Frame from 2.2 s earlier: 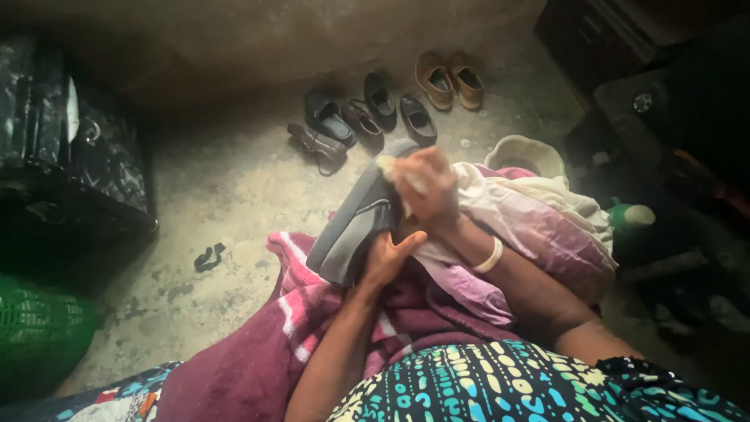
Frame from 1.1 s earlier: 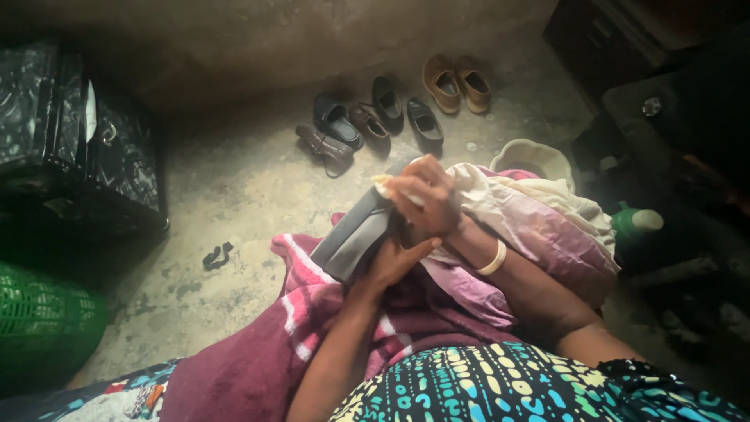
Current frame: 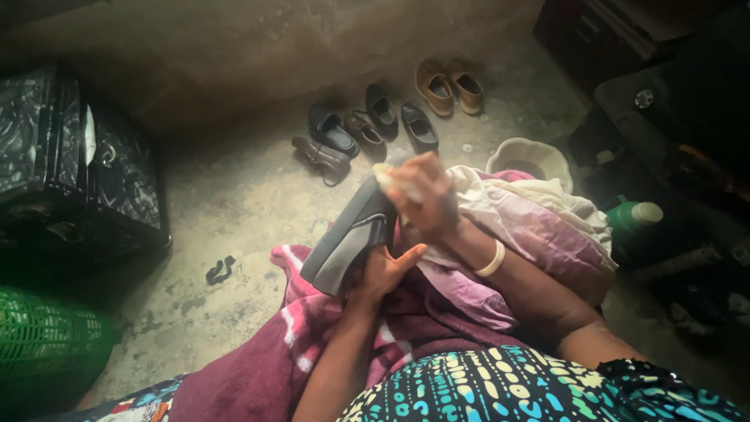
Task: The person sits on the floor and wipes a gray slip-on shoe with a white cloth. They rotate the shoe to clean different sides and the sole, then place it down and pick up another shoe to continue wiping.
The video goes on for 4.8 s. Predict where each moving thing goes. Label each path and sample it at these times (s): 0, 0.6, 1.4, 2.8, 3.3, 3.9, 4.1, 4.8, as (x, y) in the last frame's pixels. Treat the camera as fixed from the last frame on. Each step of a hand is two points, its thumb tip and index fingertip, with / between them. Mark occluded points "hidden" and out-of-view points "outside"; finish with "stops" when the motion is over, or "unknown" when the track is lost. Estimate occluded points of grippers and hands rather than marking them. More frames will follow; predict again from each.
left hand: (432, 245)/(406, 228) (421, 253)/(395, 233) (422, 246)/(404, 231) (420, 245)/(398, 266) (417, 242)/(409, 259) (415, 257)/(403, 262) (419, 249)/(403, 266) (413, 239)/(407, 267)
right hand: (388, 188)/(389, 173) (394, 176)/(393, 163) (386, 184)/(391, 167) (382, 193)/(378, 187) (375, 222)/(369, 213) (376, 216)/(377, 210) (369, 230)/(370, 225) (377, 214)/(375, 209)

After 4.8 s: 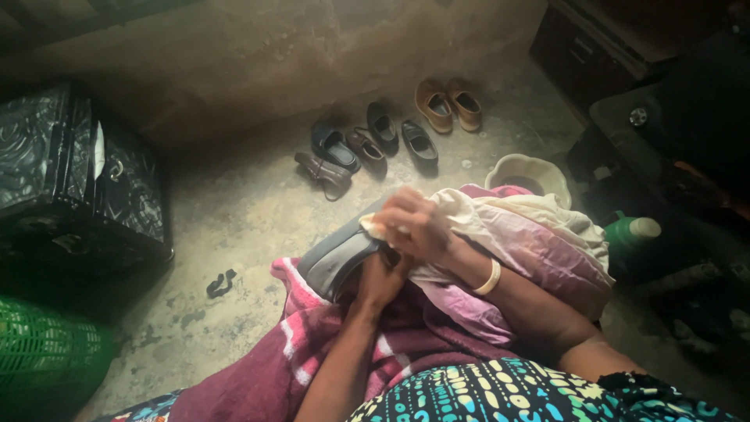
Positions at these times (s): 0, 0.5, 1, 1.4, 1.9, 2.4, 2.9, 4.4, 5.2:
gray slip-on shoe: (346, 250) (351, 238) (348, 237) (343, 237) (350, 234) (350, 238) stops
left hand: (413, 250)/(408, 278) (397, 247)/(389, 245) (395, 246)/(390, 246) (385, 247)/(379, 250) (406, 250)/(399, 246) (413, 248)/(394, 228) (405, 252)/(392, 239) (417, 244)/(401, 230) (408, 250)/(399, 238)
right hand: (378, 225)/(376, 220) (415, 163)/(427, 154) (414, 200)/(413, 153) (405, 195)/(401, 171) (405, 188)/(401, 157) (392, 194)/(391, 166) (384, 205)/(373, 186) (400, 182)/(401, 171) (377, 210)/(377, 197)

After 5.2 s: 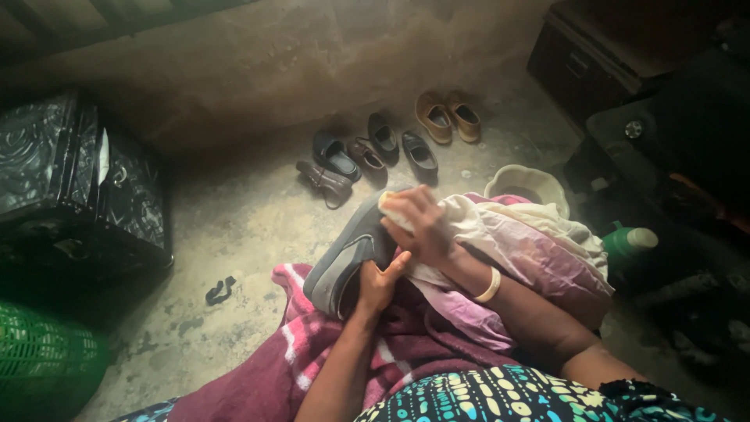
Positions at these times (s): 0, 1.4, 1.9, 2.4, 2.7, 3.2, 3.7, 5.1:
right hand: (381, 218)/(381, 204) (387, 213)/(385, 199) (390, 208)/(392, 196) (413, 184)/(415, 176) (388, 214)/(386, 202) (381, 222)/(379, 211) (400, 196)/(403, 189) (379, 232)/(373, 231)

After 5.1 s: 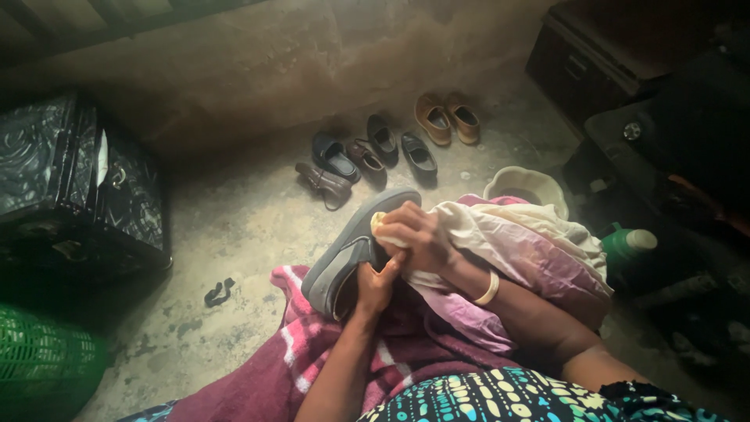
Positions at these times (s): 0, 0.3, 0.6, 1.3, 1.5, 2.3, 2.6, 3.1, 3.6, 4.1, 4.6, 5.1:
gray slip-on shoe: (353, 247) (352, 249) (352, 248) (357, 253) (362, 256) (352, 249) (351, 250) (351, 240) (361, 206) (345, 217) (346, 225) (344, 226)
left hand: (407, 256)/(401, 244) (408, 254)/(401, 243) (408, 257)/(402, 244) (414, 266)/(405, 284) (422, 264)/(414, 256) (413, 252)/(390, 243) (407, 250)/(392, 250) (390, 236)/(387, 244) (354, 229)/(338, 226) (344, 231)/(323, 225) (360, 236)/(342, 225) (355, 238)/(342, 227)
right hand: (380, 233)/(373, 232) (396, 205)/(395, 199) (378, 233)/(374, 231) (408, 192)/(410, 187) (409, 190)/(410, 185) (399, 189)/(400, 177) (401, 189)/(405, 191) (396, 204)/(402, 185) (414, 186)/(423, 171) (403, 213)/(400, 188) (395, 229)/(386, 214) (392, 229)/(386, 215)

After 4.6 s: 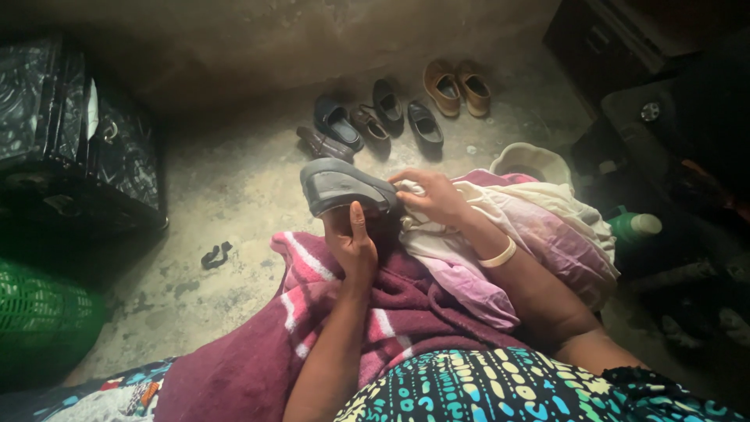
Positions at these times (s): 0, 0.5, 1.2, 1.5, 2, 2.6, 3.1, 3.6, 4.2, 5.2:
left hand: (363, 203)/(344, 190) (358, 205)/(344, 193) (371, 208)/(367, 205) (369, 207)/(369, 203) (354, 212)/(360, 204) (359, 207)/(356, 205) (345, 217)/(371, 232) (349, 212)/(366, 211) (351, 208)/(363, 209) (349, 204)/(363, 209)
right hand: (399, 197)/(390, 181) (397, 197)/(390, 182) (393, 210)/(377, 185) (392, 215)/(368, 196) (391, 217)/(378, 205) (387, 223)/(372, 208) (394, 218)/(372, 192) (393, 211)/(371, 197) stops

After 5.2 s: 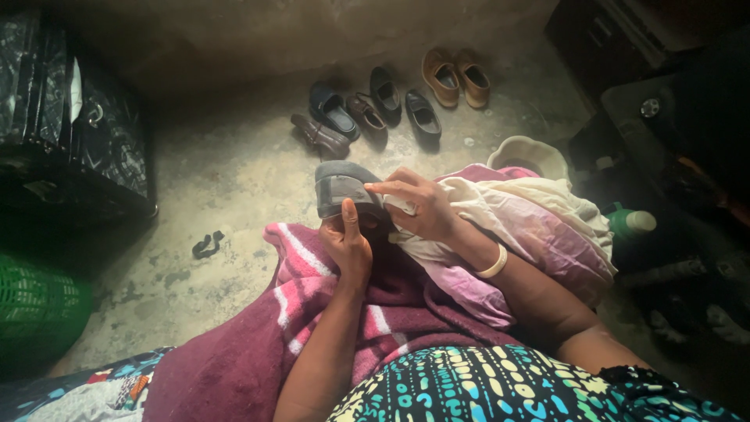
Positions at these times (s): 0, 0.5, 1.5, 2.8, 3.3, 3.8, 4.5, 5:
gray slip-on shoe: (348, 189) (348, 188) (348, 183) (378, 180) (376, 191) (354, 185) (341, 167) (352, 159)
left hand: (345, 198)/(359, 203) (343, 200)/(358, 203) (332, 202)/(359, 201) (354, 201)/(378, 181) (334, 189)/(361, 182) (361, 191)/(356, 204) (377, 202)/(376, 197) (387, 208)/(386, 198)
right hand: (385, 206)/(368, 187) (386, 206)/(372, 190) (387, 204)/(376, 185) (384, 195)/(390, 165) (389, 196)/(387, 166) (390, 212)/(382, 172) (403, 169)/(392, 161) (402, 184)/(387, 166)

